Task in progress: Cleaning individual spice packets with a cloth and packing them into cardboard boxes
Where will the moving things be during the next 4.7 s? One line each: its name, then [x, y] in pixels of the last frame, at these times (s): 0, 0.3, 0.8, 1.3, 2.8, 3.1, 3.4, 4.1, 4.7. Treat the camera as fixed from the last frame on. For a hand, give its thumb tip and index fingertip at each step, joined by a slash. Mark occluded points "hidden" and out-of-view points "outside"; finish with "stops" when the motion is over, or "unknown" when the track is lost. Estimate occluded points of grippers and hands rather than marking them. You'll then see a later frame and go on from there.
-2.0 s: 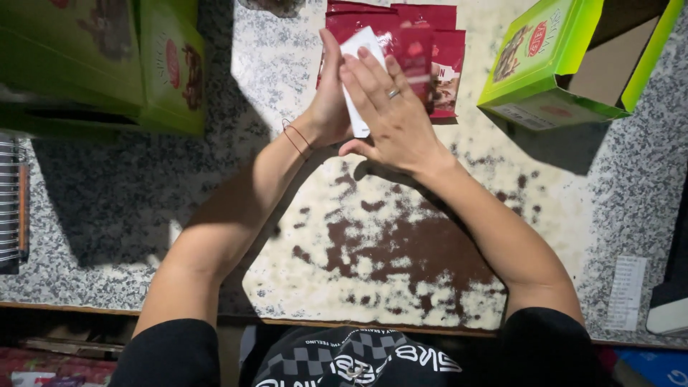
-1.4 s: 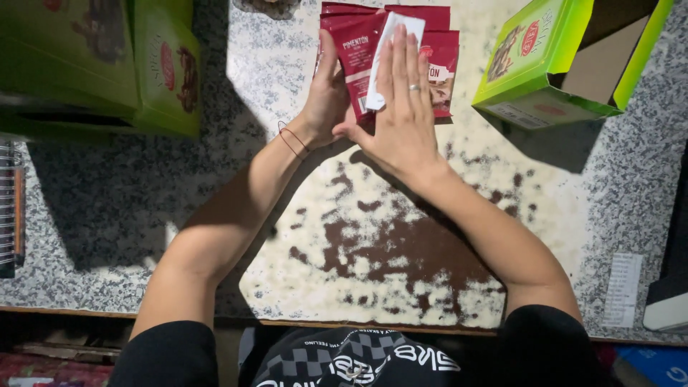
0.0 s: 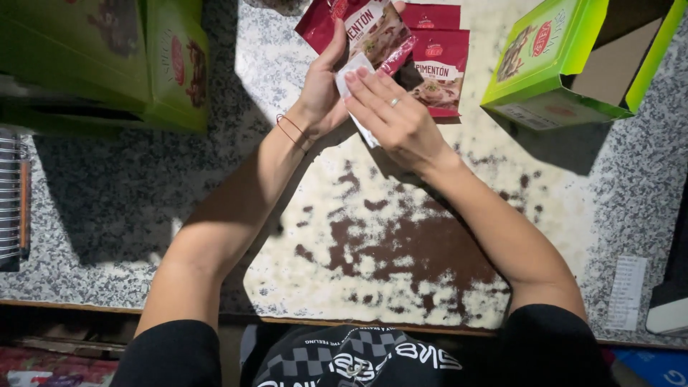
white cloth: [358, 88] [379, 67] [400, 48] [399, 47] [610, 33] [627, 22] [643, 12] [634, 14] [575, 18]
red pimentón packet: [368, 30] [365, 38] [365, 48] [373, 55] [501, 39] [647, 52] [600, 43] hidden hidden
red pimentón packet: [360, 25] [360, 25] [360, 25] [360, 25] [360, 25] [360, 25] [360, 25] [360, 25] [369, 45]
left hand: [339, 23]/[386, 35] [336, 18]/[388, 22] [353, 30]/[389, 35] [333, 23]/[404, 28] [383, 61]/[406, 35] [386, 62]/[412, 35] [387, 62]/[412, 35] [410, 83]/[399, 43] [377, 83]/[363, 36]
right hand: [357, 105]/[344, 96] [392, 80]/[367, 68] [426, 73]/[393, 33] [344, 121]/[390, 41] [577, 68]/[553, 9] outside/[673, 47] [607, 22]/[617, 26] [641, 36]/[634, 27] [591, 9]/[599, 15]

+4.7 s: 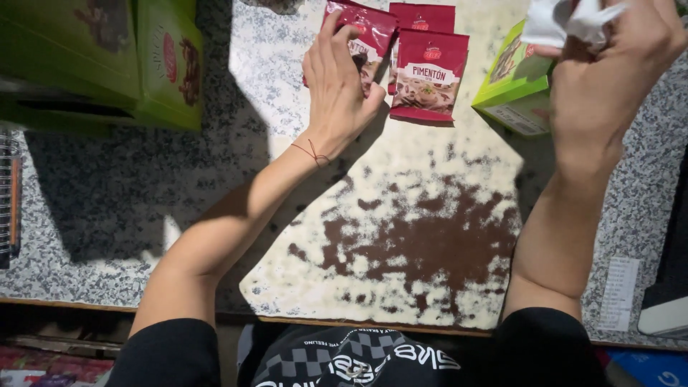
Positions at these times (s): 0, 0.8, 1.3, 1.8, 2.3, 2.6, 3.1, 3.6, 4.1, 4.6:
white cloth: [570, 22] [400, 55] [359, 87] [406, 45] [363, 64] [392, 44] [354, 71] [379, 49] [392, 60] [440, 78]
red pimentón packet: [360, 45] [364, 44] [358, 25] [348, 40] [360, 35] [361, 51] [378, 48] [409, 63] [372, 56] [383, 56]
left hand: [373, 83]/[359, 37] [356, 44]/[382, 38] [338, 32]/[368, 44] [340, 32]/[368, 26] [332, 28]/[389, 46] [333, 31]/[389, 29] [319, 43]/[373, 69] [358, 55]/[393, 39] [329, 52]/[378, 34] [385, 71]/[338, 3]
right hand: [585, 12]/[593, 18] [423, 92]/[370, 48] [376, 109]/[340, 81] [417, 82]/[391, 32] [332, 137]/[352, 65] [340, 126]/[385, 37] [328, 166]/[341, 76] [335, 147]/[364, 47] [338, 125]/[388, 45] [409, 82]/[398, 65]

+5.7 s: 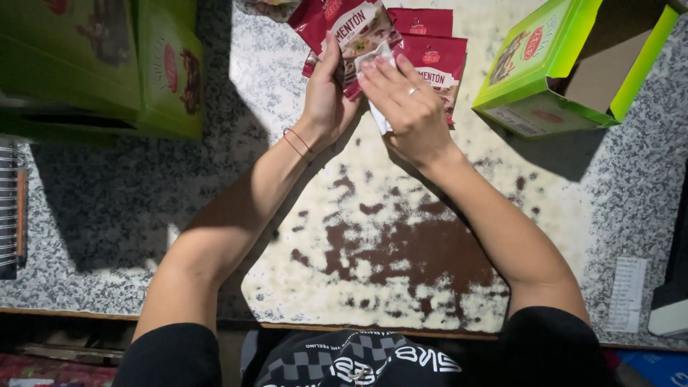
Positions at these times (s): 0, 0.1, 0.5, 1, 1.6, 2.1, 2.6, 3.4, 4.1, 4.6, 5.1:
white cloth: [375, 75] [382, 67] [383, 55] [400, 42] [391, 49] [366, 67] [401, 48] hidden hidden [593, 31] [495, 46]
red pimentón packet: [349, 38] [348, 38] [350, 42] [368, 47] [371, 66] [410, 79] [373, 77] [636, 39] hidden hidden hidden
open green cardboard box: [570, 65] [570, 65] [570, 65] [570, 65] [570, 65] [570, 65] [570, 65] [570, 65] [568, 64] [566, 64] [584, 57]
left hand: [332, 35]/[370, 33] [333, 35]/[370, 34] [350, 42]/[369, 48] [352, 39]/[376, 67] [333, 42]/[391, 42] [334, 47]/[387, 43] [362, 50]/[373, 49] [358, 45]/[388, 48] [361, 45]/[389, 49] [363, 45]/[391, 47] [366, 47]/[390, 57]
right hand: [387, 89]/[360, 77] [393, 85]/[366, 70] [399, 85]/[367, 56] [414, 92]/[389, 32] [352, 118]/[377, 43] [333, 149]/[350, 64] [351, 109]/[401, 23] [675, 40]/outside unknown

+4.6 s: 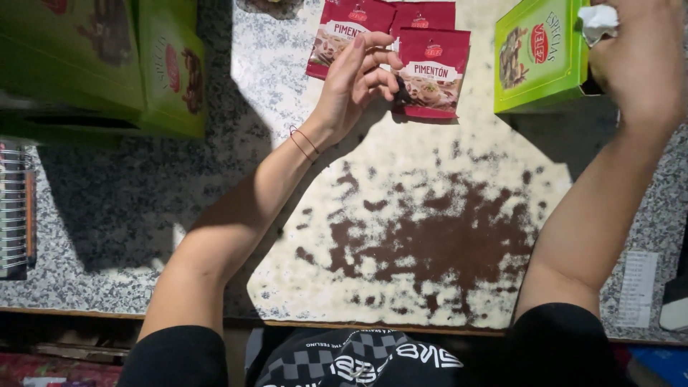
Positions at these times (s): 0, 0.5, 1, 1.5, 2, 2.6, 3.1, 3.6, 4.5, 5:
white cloth: [598, 22] [496, 40] [452, 45] [446, 47] [391, 45] [353, 59] [420, 14] [398, 15] [404, 15] [395, 46]
red pimentón packet: [431, 73] [431, 73] [438, 68] [404, 58] [373, 47] [366, 31] [368, 38] [372, 45] [374, 63] [378, 35]
open green cardboard box: [570, 56] [586, 48] stops
left hand: [363, 42]/[392, 44] [366, 44]/[390, 53] [359, 36]/[377, 69] [384, 66]/[399, 50] [351, 32]/[391, 41] [334, 26]/[372, 30] [342, 32]/[374, 27] [354, 34]/[391, 25] [338, 37]/[393, 41] [351, 48]/[354, 1]
right hand: [619, 45]/[595, 2] [512, 59]/outside [430, 99]/[447, 46] [419, 62]/[412, 29] [414, 66]/[408, 56] [375, 93]/[353, 75] [435, 60]/[426, 15] [358, 113]/[380, 35] [349, 117]/[386, 34] [420, 90]/[397, 50]

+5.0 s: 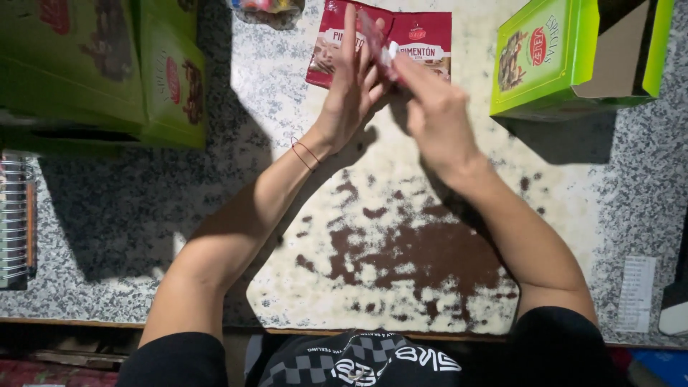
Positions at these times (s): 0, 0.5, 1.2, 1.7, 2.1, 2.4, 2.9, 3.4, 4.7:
white cloth: [390, 54] [443, 71] [364, 103] [421, 30] [380, 54] [402, 37] [369, 53] [404, 35] hidden
red pimentón packet: [373, 43] [368, 54] [364, 45] [367, 51] [363, 48] [372, 63] [404, 77] [374, 81] [627, 40]
left hand: [347, 56]/[350, 9] [361, 58]/[386, 51] [356, 50]/[383, 49] [360, 54]/[382, 52] [348, 43]/[396, 57] [351, 45]/[380, 73] [344, 56]/[380, 53] [371, 61]/[387, 57] [367, 53]/[387, 37]
right hand: [416, 97]/[392, 58] [406, 75]/[414, 51] [367, 112]/[363, 117] [439, 71]/[407, 46] [402, 97]/[366, 71] [430, 95]/[383, 48] [400, 105]/[353, 72] [424, 100]/[385, 45] [669, 22]/[641, 23]

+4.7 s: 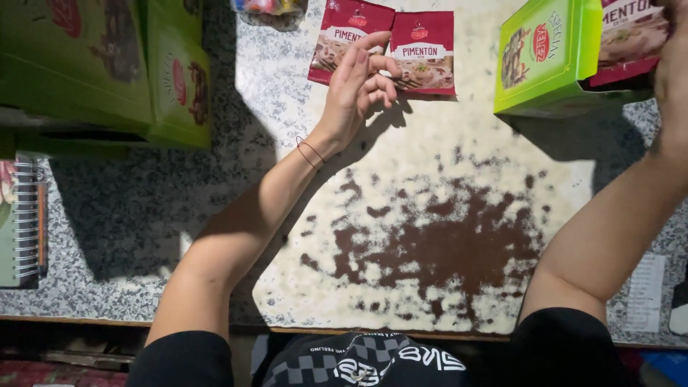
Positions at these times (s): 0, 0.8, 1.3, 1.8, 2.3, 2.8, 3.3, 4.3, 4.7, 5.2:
white cloth: hidden hidden [418, 52] [421, 58] [424, 65] [356, 76] [384, 37] [382, 32] [367, 47] [367, 44]
red pimentón packet: [423, 53] [423, 53] [434, 43] [428, 34] [363, 51] [348, 40] [347, 48] [369, 49] [379, 57] [401, 69]
left hand: [367, 54]/[388, 38] [364, 52]/[388, 44] [360, 46]/[380, 51] [390, 72]/[400, 59] [369, 56]/[381, 48] [349, 46]/[367, 50] [350, 46]/[369, 35] [337, 35]/[387, 31] [337, 41]/[380, 46] [335, 43]/[405, 49]
right hand: [671, 19]/[643, 20] [484, 38]/[478, 13] [431, 89]/[419, 79] [471, 25]/[480, 12] [415, 59]/[413, 50] [360, 113]/[347, 107] [409, 77]/[376, 55] [361, 117]/[368, 52] [353, 137]/[359, 66] [346, 145]/[357, 64]

